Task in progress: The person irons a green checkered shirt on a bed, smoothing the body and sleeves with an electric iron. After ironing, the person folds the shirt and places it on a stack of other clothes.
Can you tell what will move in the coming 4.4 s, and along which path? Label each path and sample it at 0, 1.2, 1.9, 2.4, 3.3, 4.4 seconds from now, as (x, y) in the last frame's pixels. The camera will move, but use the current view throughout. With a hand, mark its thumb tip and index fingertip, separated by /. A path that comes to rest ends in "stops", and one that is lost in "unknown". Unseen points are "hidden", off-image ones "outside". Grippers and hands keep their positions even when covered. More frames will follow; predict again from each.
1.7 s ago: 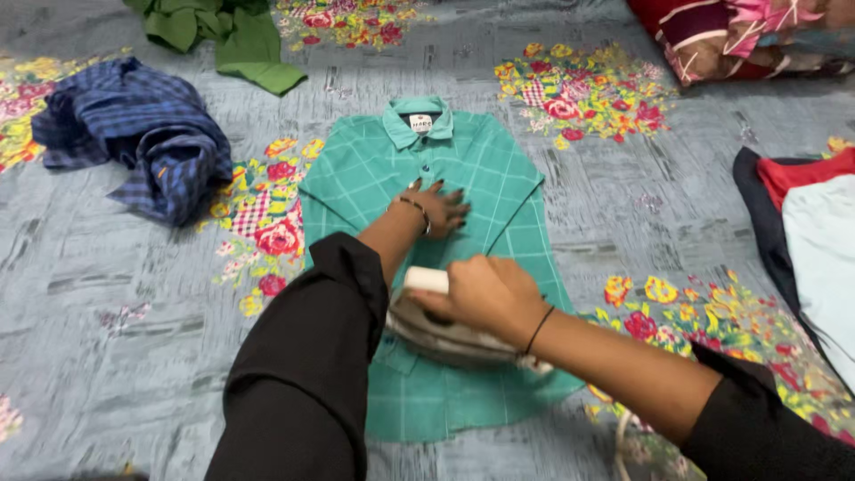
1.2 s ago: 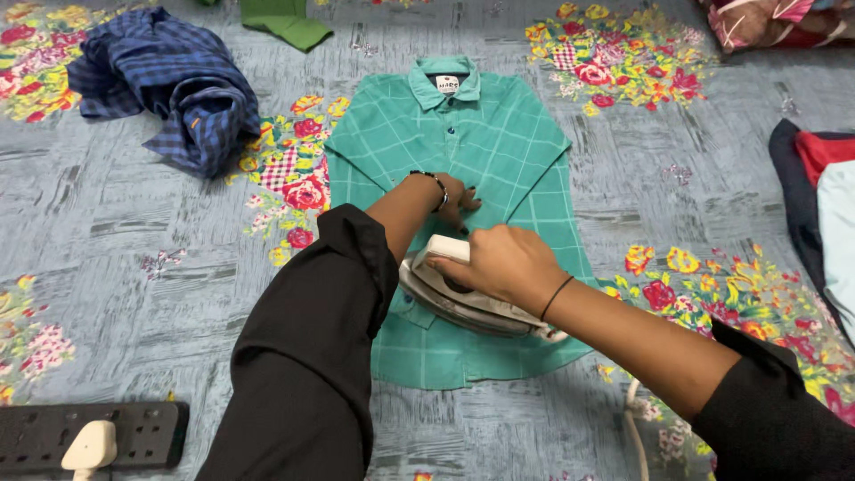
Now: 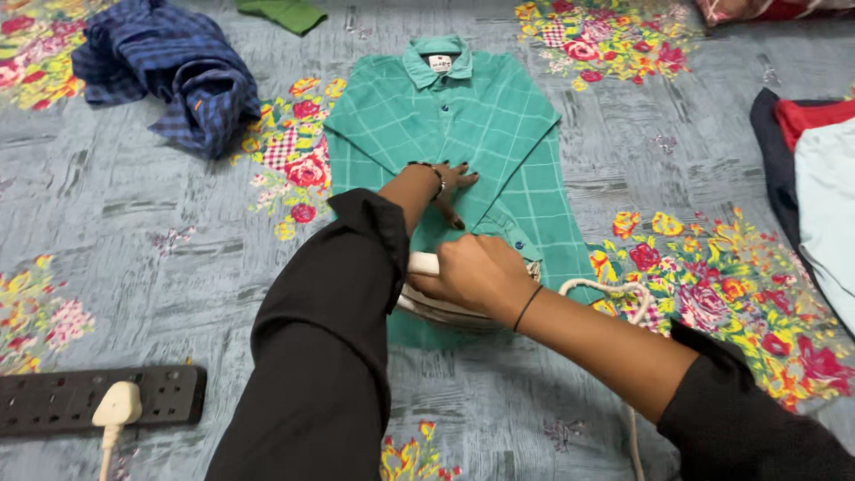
white electric iron: (452, 299) (465, 234) (480, 202) (473, 197) (508, 143) (534, 88)
left hand: (450, 230)/(478, 173) (441, 281)/(445, 270) (436, 284)/(438, 274) (437, 269)/(429, 234) (439, 262)/(428, 239) (478, 217)/(463, 189)
right hand: (412, 280)/(452, 277) (437, 210)/(493, 210) (459, 181)/(509, 179) (452, 181)/(499, 175) (483, 112)/(533, 114) (517, 56)/(563, 60)

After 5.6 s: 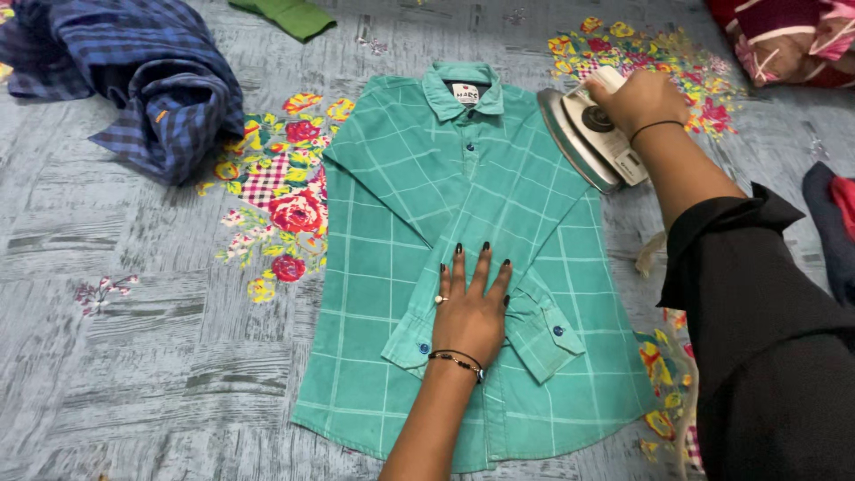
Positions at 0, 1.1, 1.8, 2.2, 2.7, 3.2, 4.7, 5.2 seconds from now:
white electric iron: (594, 132) (596, 134) (435, 195) (403, 175) (390, 152) (380, 142) (390, 135) (385, 126)
left hand: (503, 295)/(508, 262) (499, 293)/(504, 263) (490, 289)/(497, 264) (491, 289)/(498, 266) (490, 287)/(496, 267) (493, 288)/(497, 263) (488, 286)/(498, 261) (503, 278)/(492, 242)
right hand: (588, 90)/(631, 98) (588, 90)/(637, 101) (415, 178)/(470, 169) (378, 147)/(437, 138) (362, 109)/(412, 114) (346, 91)/(395, 111) (363, 85)/(407, 90) (359, 76)/(401, 80)

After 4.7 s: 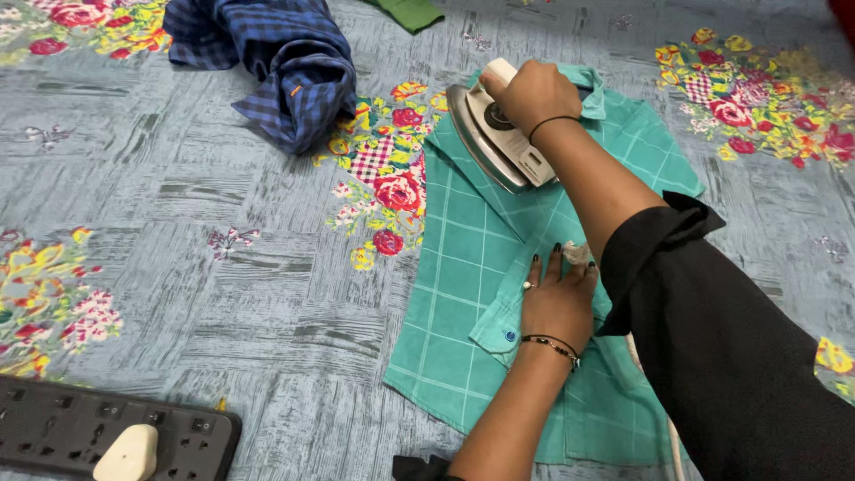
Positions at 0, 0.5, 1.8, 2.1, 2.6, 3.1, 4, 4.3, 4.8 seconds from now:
white electric iron: (498, 131) (491, 122) (577, 68) (649, 87) (566, 114) (555, 99) (601, 105) (603, 115) (622, 95)
left hand: (580, 288)/(591, 265) (598, 282)/(589, 245) (580, 293)/(593, 262) (573, 293)/(589, 265) stops
right hand: (483, 81)/(521, 88) (475, 73)/(513, 79) (579, 10)/(606, 57) (647, 34)/(679, 68) (561, 67)/(584, 91) (548, 58)/(570, 77) (615, 44)/(645, 25) (630, 73)/(655, 38) (647, 51)/(667, 15)

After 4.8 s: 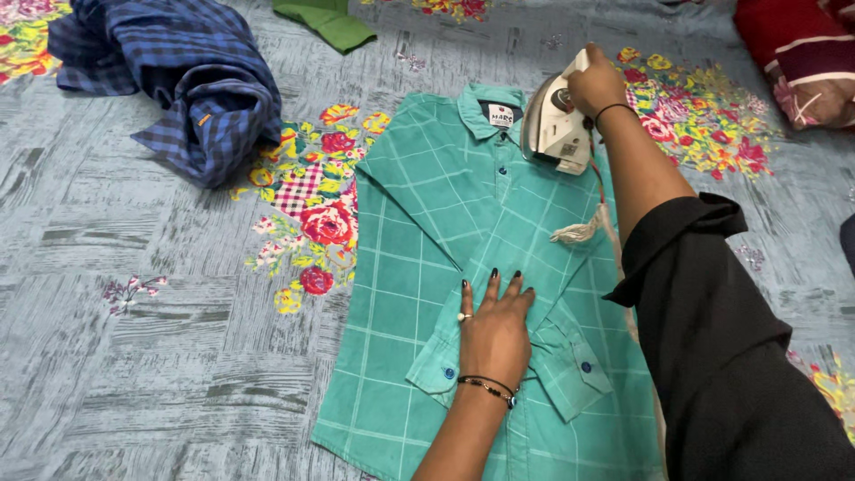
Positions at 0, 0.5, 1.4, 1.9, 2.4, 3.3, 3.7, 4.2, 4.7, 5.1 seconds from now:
white electric iron: (557, 118) (557, 107) (509, 114) (545, 146) (587, 223) (649, 167) (609, 234) (514, 332) (543, 378) (546, 407)
left hand: (514, 319)/(530, 292) (514, 318)/(530, 294) (515, 323)/(533, 298) (524, 309)/(532, 296) (531, 318)/(521, 282) (530, 313)/(521, 280) (420, 260)/(434, 250) (353, 281)/(392, 276) (299, 338)/(377, 314) (325, 362)/(397, 344)
right hand: (578, 76)/(594, 43) (572, 70)/(590, 29) (517, 69)/(522, 36) (556, 114)/(560, 59) (599, 207)/(593, 156) (663, 136)/(669, 94) (630, 215)/(641, 178) (520, 311)/(535, 282) (531, 358)/(554, 326) (538, 396)/(565, 350)

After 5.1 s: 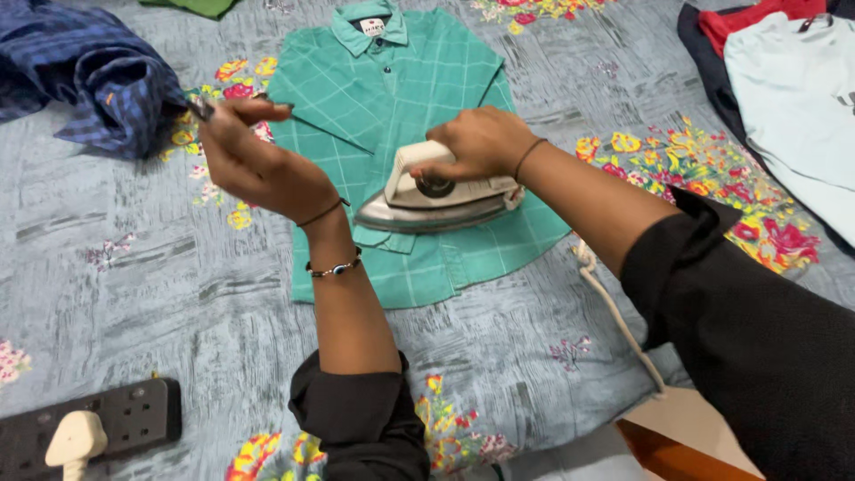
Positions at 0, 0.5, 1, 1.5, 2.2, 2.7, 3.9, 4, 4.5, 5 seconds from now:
white electric iron: (436, 194) (442, 204) (472, 243) (477, 257) (518, 298) (394, 236) (508, 260) (574, 229) (521, 137) (531, 191)
left hand: (207, 109)/(263, 113) (456, 278)/(446, 267) (489, 328)/(471, 305) (488, 331)/(473, 316) (495, 348)/(470, 317) (494, 361)/(457, 315) (518, 362)/(502, 328) (539, 361)/(523, 345) (621, 266)/(571, 225) (678, 343)/(672, 287)
right hand: (419, 180)/(440, 155) (423, 189)/(450, 164) (459, 237)/(477, 202) (457, 251)/(481, 220) (488, 295)/(516, 264) (362, 213)/(410, 193) (495, 214)/(549, 226) (567, 179)/(613, 193) (519, 121)/(529, 99) (531, 174)/(533, 157)

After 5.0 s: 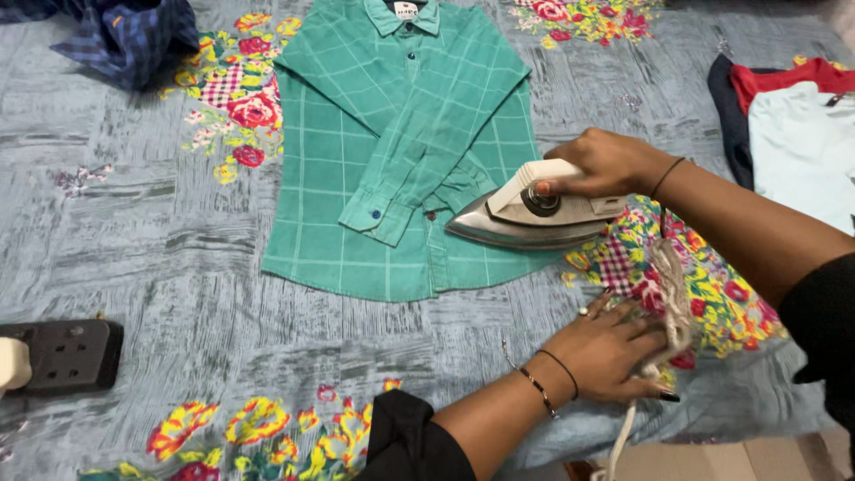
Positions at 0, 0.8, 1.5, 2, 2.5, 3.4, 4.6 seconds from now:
white electric iron: (537, 211) (610, 124) (618, 125) (616, 129) (623, 124) (630, 130) (610, 144)
left hand: (662, 394)/(664, 335) (634, 354)/(628, 345) (614, 302)/(593, 303) (684, 419)/(675, 395) (651, 356)/(640, 347) (581, 273)/(585, 266) (321, 14)/(311, 10)
right hand: (541, 193)/(545, 176) (674, 139)/(649, 157) (604, 169)/(624, 169) (609, 176)/(619, 183) (607, 181)/(623, 172) (633, 171)/(724, 146) (476, 29)/(492, 23)

